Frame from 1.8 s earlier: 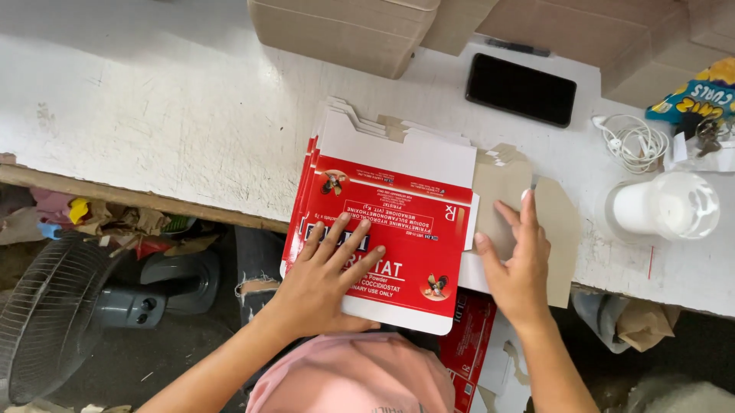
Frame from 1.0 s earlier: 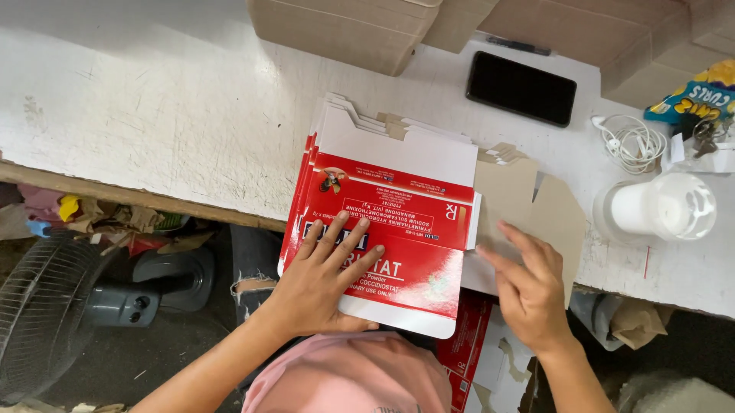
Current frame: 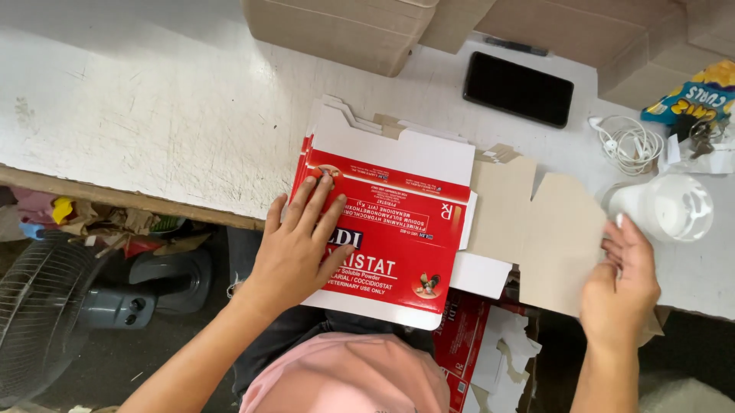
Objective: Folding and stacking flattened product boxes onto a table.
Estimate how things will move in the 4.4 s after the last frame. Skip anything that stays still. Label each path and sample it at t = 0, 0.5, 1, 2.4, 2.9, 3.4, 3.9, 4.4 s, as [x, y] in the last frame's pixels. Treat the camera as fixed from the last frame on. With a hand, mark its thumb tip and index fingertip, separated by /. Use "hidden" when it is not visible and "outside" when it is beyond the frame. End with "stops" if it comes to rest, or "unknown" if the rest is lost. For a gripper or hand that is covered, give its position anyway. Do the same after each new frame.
red and white Pyristat carton: [404, 227] [403, 222] [403, 220] [395, 214] [389, 216] [393, 219] [400, 243] [407, 266]
red and white Pyristat carton: hidden hidden hidden hidden hidden hidden [329, 222] [357, 197]
left hand: [352, 250]/[340, 196] [351, 244]/[340, 193] [355, 238]/[341, 189] [468, 262]/[478, 217] [463, 263]/[472, 216] [466, 264]/[475, 218] [458, 257]/[452, 246] [398, 226]/[399, 213]
right hand: [604, 258]/[616, 217] [479, 241]/[513, 199] [475, 238]/[509, 196] unknown

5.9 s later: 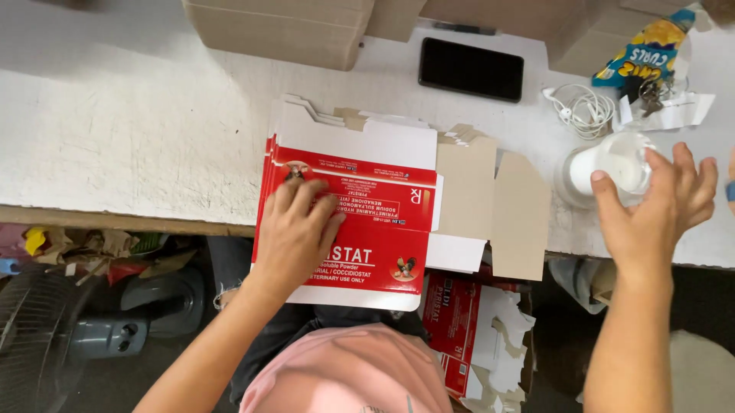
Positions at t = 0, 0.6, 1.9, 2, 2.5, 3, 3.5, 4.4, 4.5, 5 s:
red and white Pyristat carton: [373, 216] [376, 221] [376, 228] [377, 228] [376, 221] [374, 223] [373, 221] [363, 211] [362, 211] [341, 266]
left hand: [341, 220]/[333, 199] [358, 321]/[364, 237] [361, 326]/[354, 246] [362, 326]/[353, 245] [357, 317]/[353, 245] [353, 319]/[351, 245] [433, 261]/[426, 213] [442, 234]/[443, 188] [442, 234]/[443, 189] [442, 241]/[442, 203]
right hand: [599, 182]/[652, 154] [585, 192]/[626, 175] [457, 216]/[446, 202] [458, 228]/[446, 214] [565, 232]/[570, 187] [448, 232]/[475, 189] [447, 232]/[472, 188] unknown

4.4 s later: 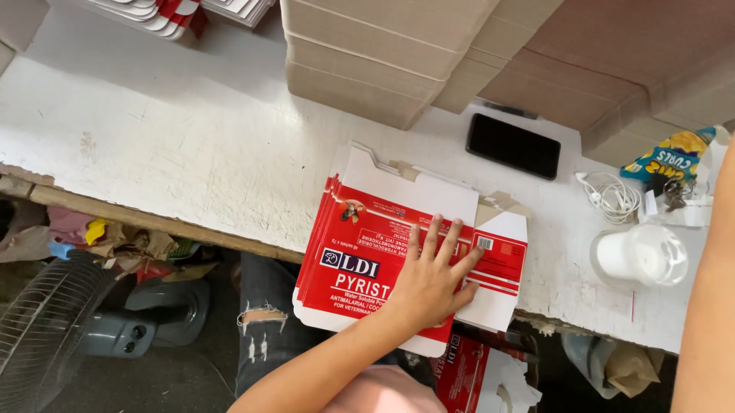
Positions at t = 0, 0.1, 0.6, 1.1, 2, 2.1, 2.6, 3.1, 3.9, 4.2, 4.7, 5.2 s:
red and white Pyristat carton: [404, 255] [404, 255] [376, 302] [382, 307] hidden hidden hidden hidden hidden hidden hidden hidden
red and white Pyristat carton: hidden hidden [423, 157] [362, 251] [410, 262] [410, 265] [409, 261] [412, 270] [411, 264] [410, 263] [415, 268] [415, 269]
left hand: [475, 286]/[479, 245] [474, 287]/[479, 246] [473, 293]/[476, 258] [469, 292]/[466, 273] [389, 270]/[389, 226] [386, 266]/[384, 225] [393, 282]/[389, 235] [390, 360]/[396, 287] [384, 353]/[394, 285] [383, 354]/[395, 286] [380, 292]/[373, 231] [383, 289]/[375, 230]

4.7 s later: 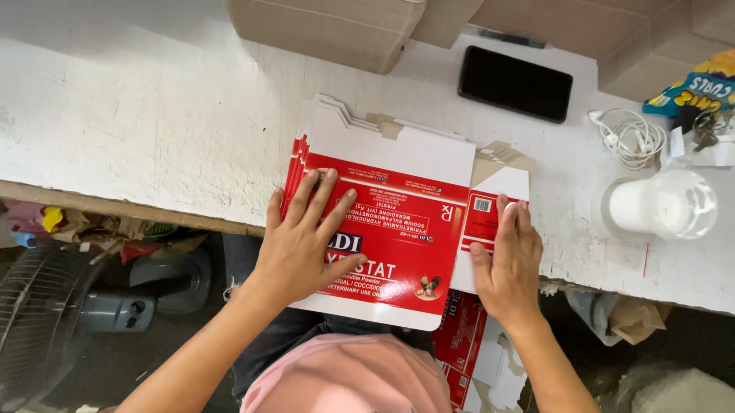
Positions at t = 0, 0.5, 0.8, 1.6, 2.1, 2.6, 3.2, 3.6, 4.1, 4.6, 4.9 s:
red and white Pyristat carton: [402, 227] [402, 229] [397, 226] [396, 223] [389, 222] [388, 224] [407, 297] [412, 276] hidden hidden hidden
red and white Pyristat carton: hidden hidden hidden hidden hidden hidden [359, 218] [363, 201] [394, 230] stops
left hand: [362, 259]/[349, 190] [365, 254]/[351, 188] [450, 217]/[424, 175] [462, 261]/[472, 216] [461, 261]/[472, 215] [458, 262]/[470, 216] [451, 252]/[444, 236] [402, 225]/[400, 211] [360, 231]/[350, 174] [362, 228]/[351, 177] [383, 261]/[371, 195]
right hand: [473, 246]/[513, 204] [470, 242]/[512, 202] [467, 241]/[509, 199] [516, 198]/[583, 135] unknown

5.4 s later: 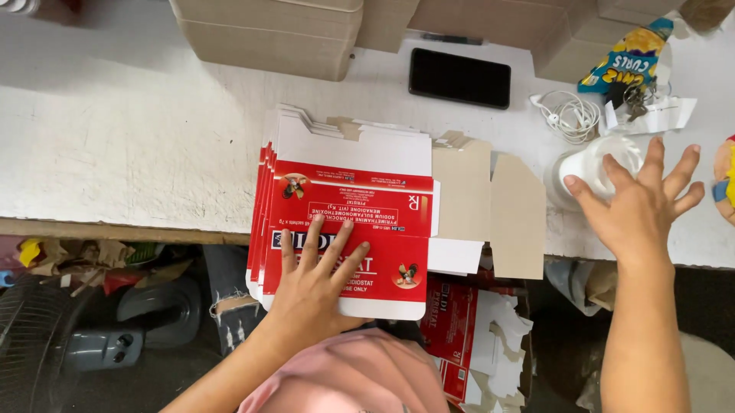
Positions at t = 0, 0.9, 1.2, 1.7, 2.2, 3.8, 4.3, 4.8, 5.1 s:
red and white Pyristat carton: [373, 224] [369, 222] [369, 227] [370, 225] [368, 219] [362, 214] [358, 220] [357, 218] [425, 233]
left hand: [370, 320]/[365, 244] [372, 321]/[363, 242] [372, 318]/[363, 244] [371, 317]/[363, 244] [362, 310]/[345, 229] [430, 240]/[431, 196] [428, 241]/[428, 195] [427, 239]/[428, 194] [423, 237]/[422, 208]
right hand: [574, 185]/[609, 174] [530, 204]/[522, 185] [453, 198]/[441, 184] [455, 204]/[440, 191] [536, 228]/[533, 194] [451, 191]/[491, 122] unknown

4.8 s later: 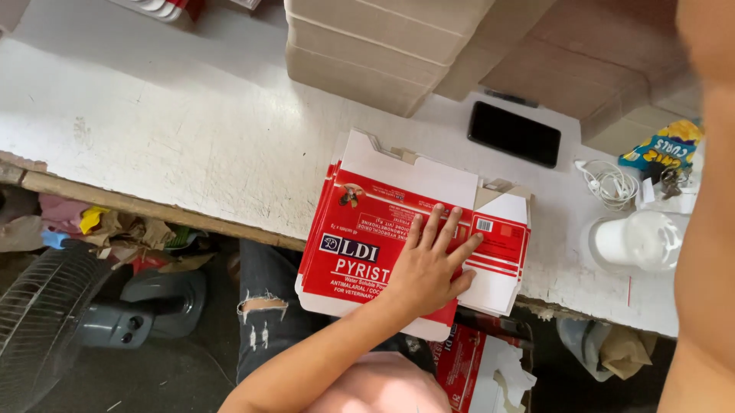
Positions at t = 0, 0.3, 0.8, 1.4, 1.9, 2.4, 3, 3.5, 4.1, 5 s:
red and white Pyristat carton: [408, 243] [470, 268] [433, 311] [412, 279] hidden hidden hidden hidden hidden hidden
red and white Pyristat carton: hidden [369, 227] [378, 242] [361, 217] [412, 243] [411, 243] [413, 246] [414, 249] [412, 243] [415, 242]
left hand: [472, 274]/[478, 233] [467, 271]/[470, 245] [476, 265]/[467, 262] [402, 252]/[400, 223] [394, 255]/[388, 207] [397, 255]/[389, 205] [385, 330]/[387, 251] [385, 328]/[384, 252] [387, 328]/[385, 250] [366, 266]/[360, 212]
right hand: [645, 73]/[700, 31] [424, 294]/[427, 271] [474, 263]/[495, 220] [469, 253]/[504, 216] [477, 243]/[521, 200] [471, 243]/[516, 203] [471, 242]/[521, 200] [493, 240]/[479, 220] [540, 258]/[538, 231] [480, 253]/[508, 219]

